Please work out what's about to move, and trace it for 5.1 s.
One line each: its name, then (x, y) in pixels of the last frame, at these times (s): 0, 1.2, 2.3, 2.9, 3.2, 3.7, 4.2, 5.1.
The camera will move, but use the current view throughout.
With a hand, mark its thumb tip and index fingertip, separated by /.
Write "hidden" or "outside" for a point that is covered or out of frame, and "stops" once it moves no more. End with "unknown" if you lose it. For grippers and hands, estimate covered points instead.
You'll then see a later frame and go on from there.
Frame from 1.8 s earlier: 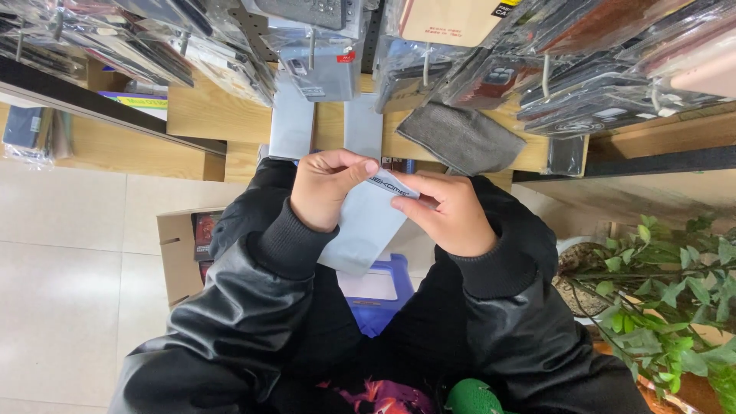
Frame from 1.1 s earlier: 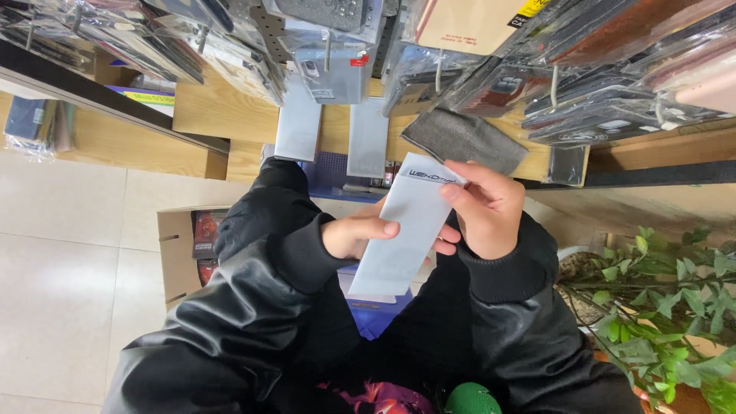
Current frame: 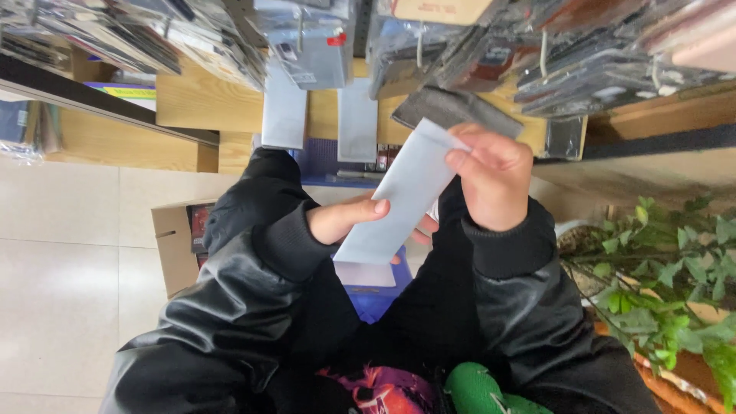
white paper sleeve: (403, 193) (399, 207) (378, 220) (352, 173) (346, 154) (276, 92) (267, 95) (276, 120)
left hand: (389, 204)/(427, 207) (417, 208)/(430, 222) (375, 126)/(372, 149) (361, 118)/(343, 116) (382, 138)/(342, 113) (299, 105)/(265, 93) (297, 86)/(270, 61) (350, 137)/(337, 148)
right hand: (447, 158)/(456, 140) (430, 159)/(436, 132) (390, 142)/(387, 162) (365, 144)/(361, 153) (362, 162)/(355, 176) (353, 216)/(349, 202) (328, 204)/(332, 195) (358, 209)/(358, 193)

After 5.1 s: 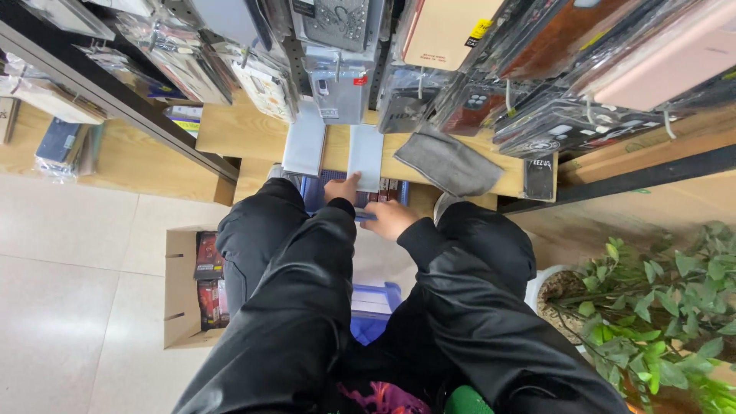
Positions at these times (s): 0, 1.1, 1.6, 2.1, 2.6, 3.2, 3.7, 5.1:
white paper sleeve: (365, 158) (367, 163) (400, 224) (359, 282) (358, 270) (336, 260) (362, 333) (395, 155)
black glass screen protector: hidden hidden hidden hidden (361, 192) (343, 177) (390, 236) (422, 146)
left hand: (358, 174)/(346, 183) (356, 185)/(349, 184) (360, 221)/(365, 215) (315, 221)/(387, 231) (327, 217)/(392, 229) (307, 213)/(380, 234) (349, 248)/(416, 290) (403, 179)/(434, 218)
right hand: (365, 222)/(365, 212) (380, 202)/(390, 199) (381, 237)/(380, 265) (356, 283)/(361, 298) (359, 271)/(359, 271) (382, 269)/(379, 255) (416, 252)/(370, 212) (473, 96)/(428, 80)

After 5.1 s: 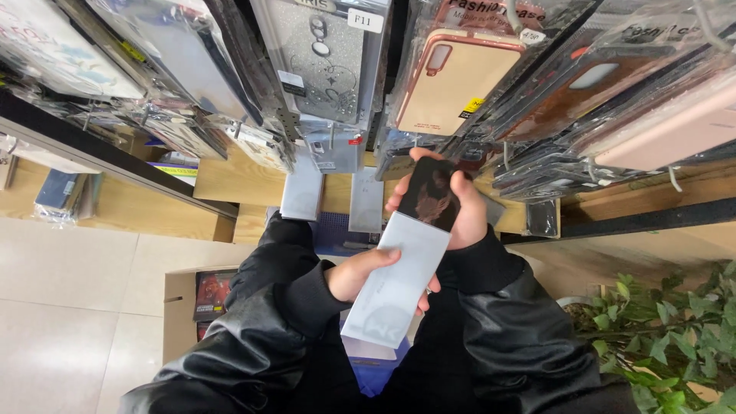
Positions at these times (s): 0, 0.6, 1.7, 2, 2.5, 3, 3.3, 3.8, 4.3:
white paper sleeve: (394, 279) (384, 293) (355, 243) (340, 232) (336, 230) (336, 230) (341, 232) (354, 256) (346, 235)
black glass screen protector: (423, 210) (413, 220) (359, 241) (340, 227) (335, 226) (336, 225) (344, 230) (363, 260) (348, 232)
left hand: (405, 254)/(438, 288) (373, 216)/(430, 260) (320, 185)/(373, 186) (289, 175)/(358, 184) (291, 175)/(365, 188) (294, 175)/(367, 189) (305, 182)/(370, 188) (354, 220)/(391, 221) (316, 191)/(376, 200)
right hand: (475, 163)/(428, 144) (457, 175)/(416, 149) (365, 275)/(344, 229) (351, 314)/(323, 271) (352, 337)/(318, 299) (357, 325)/(325, 291) (360, 300)/(334, 266) (397, 250)/(384, 203) (347, 320)/(319, 282)

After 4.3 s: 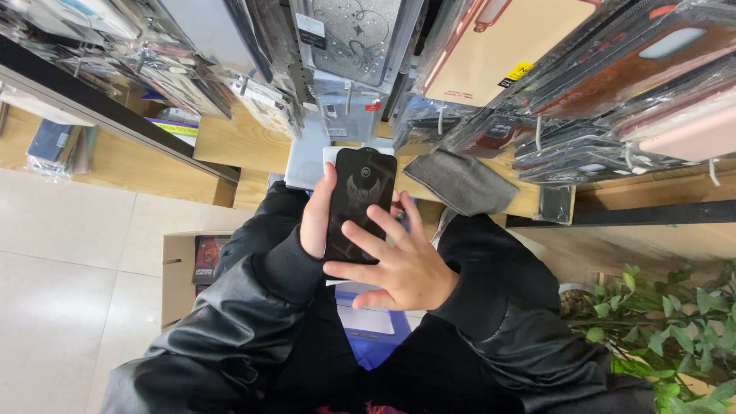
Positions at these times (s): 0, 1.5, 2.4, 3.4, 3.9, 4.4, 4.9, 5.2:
white paper sleeve: (357, 214) (364, 236) (364, 227) (356, 210) (333, 194) (313, 183) (323, 192) (323, 195)
black glass screen protector: (360, 212) (371, 235) (369, 229) (359, 213) (332, 196) (313, 182) (329, 188) (317, 186)
left hand: (327, 165)/(391, 178) (367, 174)/(397, 184) (343, 178)/(398, 186) (323, 159)/(379, 162) (283, 150)/(358, 149) (259, 146)/(324, 128) (272, 149)/(309, 124) (264, 145)/(310, 123)
right hand: (355, 304)/(326, 263) (376, 251)/(362, 206) (397, 217)/(402, 162) (400, 241)/(387, 184) (390, 268)/(366, 218) (383, 296)/(353, 246) (373, 291)/(347, 250) (381, 277)/(360, 236)

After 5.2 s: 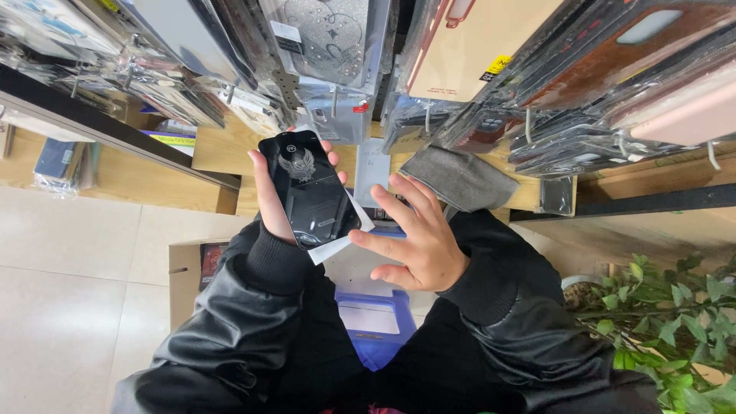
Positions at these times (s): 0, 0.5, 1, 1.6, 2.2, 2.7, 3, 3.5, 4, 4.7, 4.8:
left hand: (253, 151)/(299, 127) (252, 152)/(303, 132) (260, 153)/(311, 140) (267, 152)/(302, 133) (268, 153)/(286, 126) (267, 154)/(284, 124) (268, 154)/(285, 125) (269, 154)/(285, 124) (263, 148)/(316, 133) stops
right hand: (373, 278)/(350, 237) (376, 274)/(355, 231) (367, 280)/(347, 238) (368, 280)/(344, 240) (369, 280)/(344, 242) (367, 273)/(345, 240) (368, 272)/(346, 242) (366, 269)/(346, 241) stops

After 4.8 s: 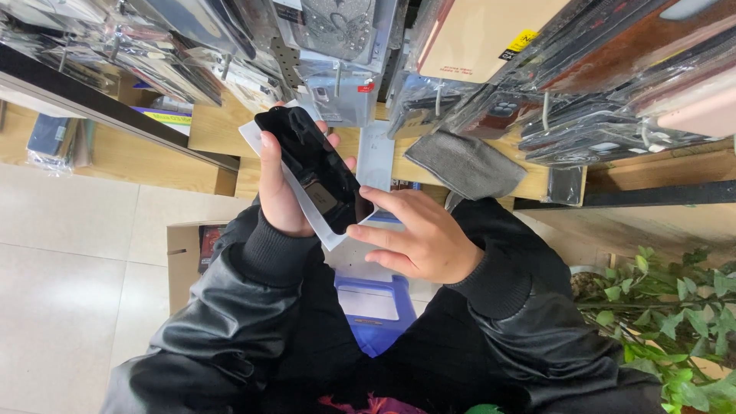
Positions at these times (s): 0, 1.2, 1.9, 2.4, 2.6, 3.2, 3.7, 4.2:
left hand: (262, 130)/(321, 118) (269, 132)/(318, 120) (266, 131)/(321, 116) (270, 134)/(311, 109) (271, 138)/(300, 107) (272, 139)/(325, 127) (276, 137)/(324, 129) (280, 141)/(330, 132)

